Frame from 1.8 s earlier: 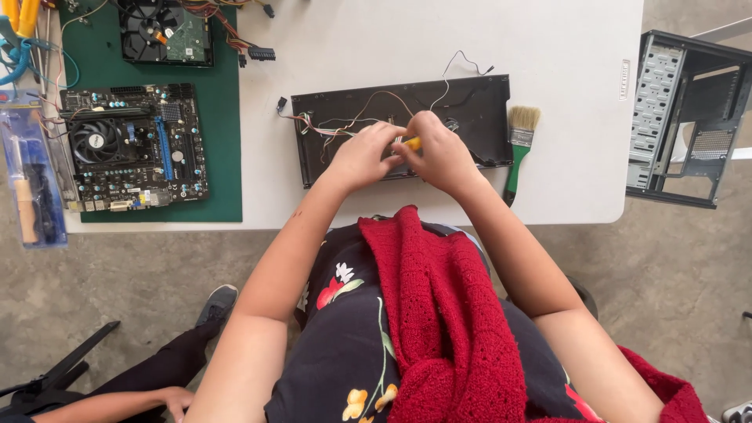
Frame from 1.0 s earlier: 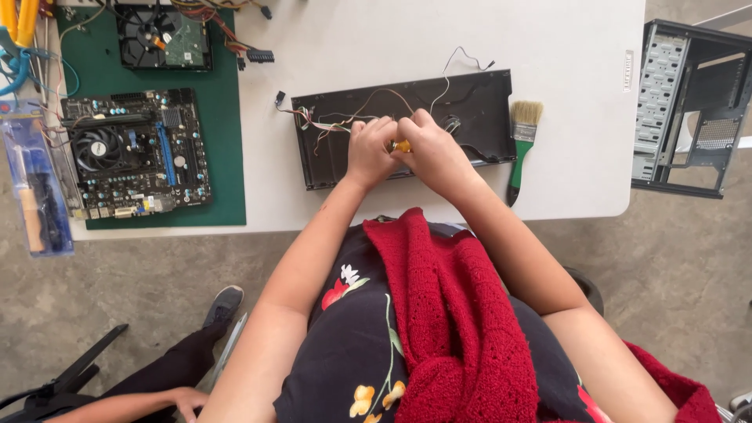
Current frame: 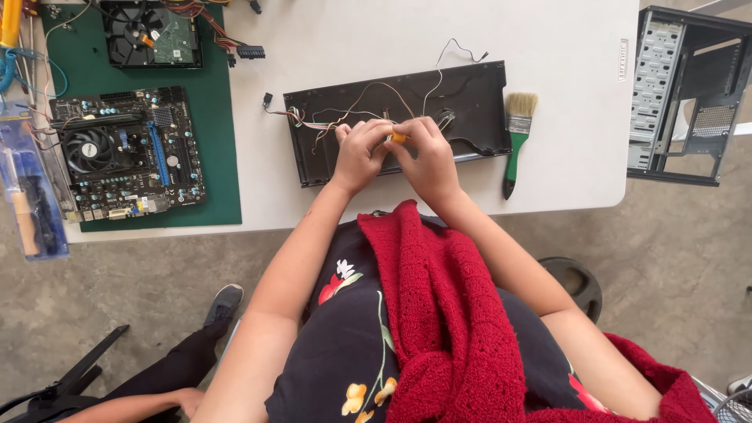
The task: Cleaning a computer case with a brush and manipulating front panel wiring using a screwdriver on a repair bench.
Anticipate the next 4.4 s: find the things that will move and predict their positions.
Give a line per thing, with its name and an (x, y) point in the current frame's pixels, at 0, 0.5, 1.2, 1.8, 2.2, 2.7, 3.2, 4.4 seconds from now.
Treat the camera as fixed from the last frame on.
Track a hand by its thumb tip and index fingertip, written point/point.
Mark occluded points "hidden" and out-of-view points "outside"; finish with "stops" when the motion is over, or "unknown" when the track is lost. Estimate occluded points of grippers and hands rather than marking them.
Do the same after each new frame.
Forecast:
yellow-handled screwdriver: (397, 137) (388, 154) (395, 141) (394, 144) (396, 134) (406, 135) (403, 142) (395, 134)
left hand: (396, 141)/(398, 131) (394, 158)/(392, 147) (405, 161)/(401, 139) (404, 147)/(394, 137) (399, 146)/(403, 129) (404, 147)/(407, 132) (393, 147)/(397, 133) (390, 143)/(392, 137)
right hand: (388, 143)/(395, 128) (382, 156)/(372, 157) (391, 142)/(384, 133) (387, 153)/(392, 138) (401, 147)/(379, 124) (404, 143)/(400, 132) (392, 153)/(402, 133) (385, 147)/(392, 123)

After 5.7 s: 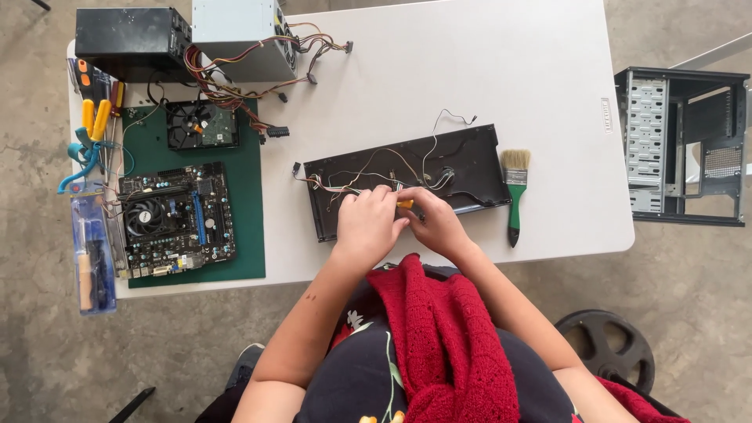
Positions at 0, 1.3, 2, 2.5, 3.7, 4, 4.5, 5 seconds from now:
yellow-handled screwdriver: (404, 204) (444, 187) (394, 207) (348, 199) (359, 232) (360, 226) (375, 205) (386, 194)
left hand: (404, 226)/(392, 199) (403, 211)/(396, 199) (342, 222)/(345, 219) (122, 148)/(122, 144) (344, 229)/(344, 209) (351, 227)/(348, 225) (380, 221)/(378, 209) (379, 217)/(377, 206)
right hand: (404, 212)/(395, 198) (461, 188)/(469, 176) (463, 202)/(474, 194) (446, 213)/(450, 201) (440, 213)/(446, 206) (439, 208)/(441, 203) stops

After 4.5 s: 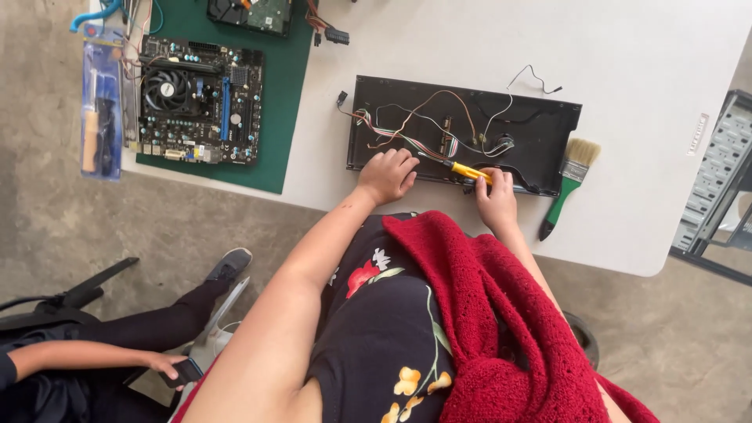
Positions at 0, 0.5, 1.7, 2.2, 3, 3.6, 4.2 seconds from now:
yellow-handled screwdriver: (461, 169) (482, 162) (558, 162) (588, 174) stops
small front-panel circuit board with wires: (448, 135) (448, 135) (448, 135) (442, 129) (513, 160) (544, 188) (454, 119)
left hand: (415, 175)/(416, 161) (415, 170)/(417, 158) (443, 159)/(448, 124) (454, 128)/(449, 122) (516, 145)/(529, 149) (521, 184)/(514, 181) (430, 151)/(446, 131)
right hand: (479, 177)/(481, 172) (480, 177)/(483, 171) (489, 189)/(500, 171) (454, 201)/(459, 164) (496, 168)/(507, 164) (571, 185)/(577, 166) (522, 214)/(558, 206)

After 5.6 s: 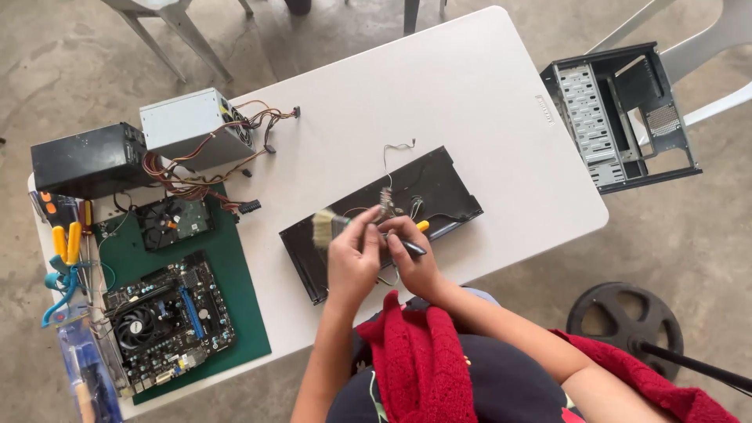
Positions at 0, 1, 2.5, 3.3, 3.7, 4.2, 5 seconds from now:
green-handled paintbrush: (362, 233) (380, 215) (443, 224) (478, 231) (479, 262) (484, 257) (463, 241)
small front-panel circuit board with wires: (385, 203) (326, 172) (336, 171) (361, 198) (385, 182) (385, 192) (386, 185)
left hand: (371, 226)/(382, 206) (327, 197)/(337, 181) (335, 194)/(346, 176) (350, 215)/(361, 188) (365, 206)/(384, 182) (370, 212)/(388, 199) (388, 219)/(395, 231)
right hand: (394, 234)/(382, 230) (395, 247)/(382, 226) (475, 245)/(443, 224) (514, 255)/(488, 231) (453, 248)/(426, 228) (465, 250)/(444, 231) (451, 229)/(434, 204)

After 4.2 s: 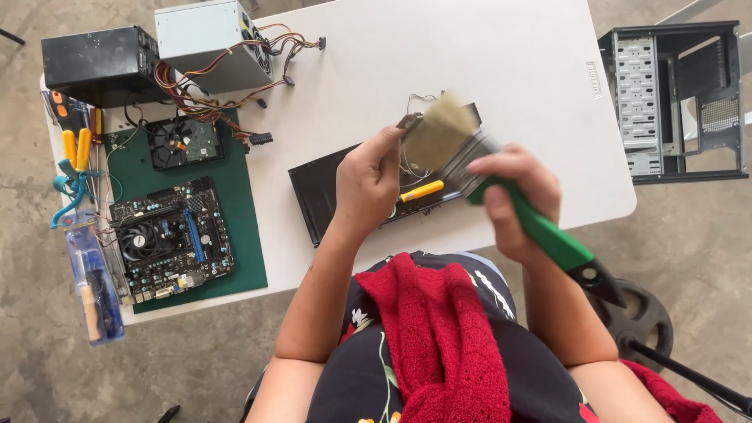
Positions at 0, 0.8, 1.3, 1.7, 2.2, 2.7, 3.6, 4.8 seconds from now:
green-handled paintbrush: (510, 200) (486, 186) (547, 166) (555, 153) (531, 156) (552, 177) (618, 79) (621, 60)
small front-panel circuit board with wires: (409, 123) (411, 119) (452, 98) (467, 101) (465, 122) (493, 128) (434, 89) (444, 87)
left hand: (390, 144)/(411, 132) (408, 157)/(413, 172) (430, 132)/(440, 112) (449, 129)/(457, 108) (444, 145)/(459, 129) (479, 149)/(476, 131) (426, 107)/(437, 114) (430, 105)/(440, 111)
right hand: (490, 189)/(469, 168) (475, 172)/(461, 144) (532, 148)/(521, 117) (533, 149)/(511, 129) (515, 151)/(497, 123) (535, 167)/(532, 144) (611, 65)/(580, 43) (592, 54)/(595, 21)

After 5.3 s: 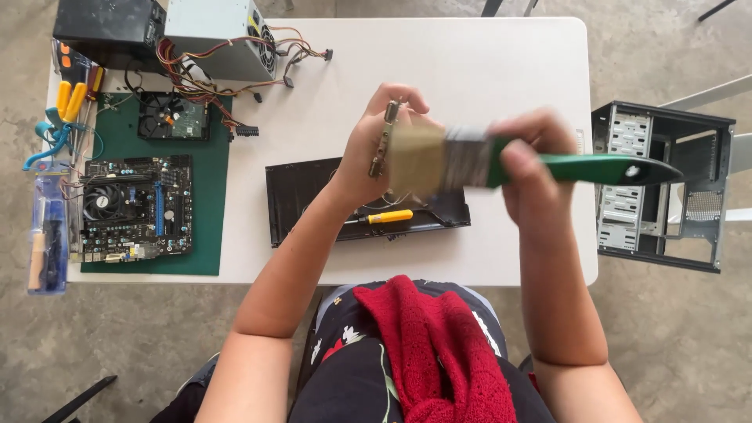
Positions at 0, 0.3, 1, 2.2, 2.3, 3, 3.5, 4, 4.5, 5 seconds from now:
green-handled paintbrush: (525, 165) (522, 160) (501, 190) (472, 180) (467, 192) (468, 185) (470, 192) (465, 204) (469, 200) (484, 200)
small front-panel circuit board with wires: (383, 139) (372, 147) (370, 161) (378, 130) (375, 132) (376, 140) (383, 139) (386, 139) (388, 148) (395, 151)
left hand: (424, 138)/(405, 153) (417, 151)/(404, 156) (398, 146)/(386, 170) (366, 141)/(371, 146) (370, 137)/(371, 141) (362, 146)/(369, 151) (374, 147)/(377, 155) (372, 154)/(380, 161) (379, 158)/(381, 161) (381, 161)/(385, 169)
right hand: (517, 143)/(503, 130) (499, 142)/(486, 124) (453, 192)/(441, 178) (434, 164)/(460, 154) (421, 179)/(447, 169) (429, 171)/(452, 164) (432, 173)/(457, 167) (429, 186)/(452, 179) (431, 190)/(448, 181) (440, 183)/(461, 177)

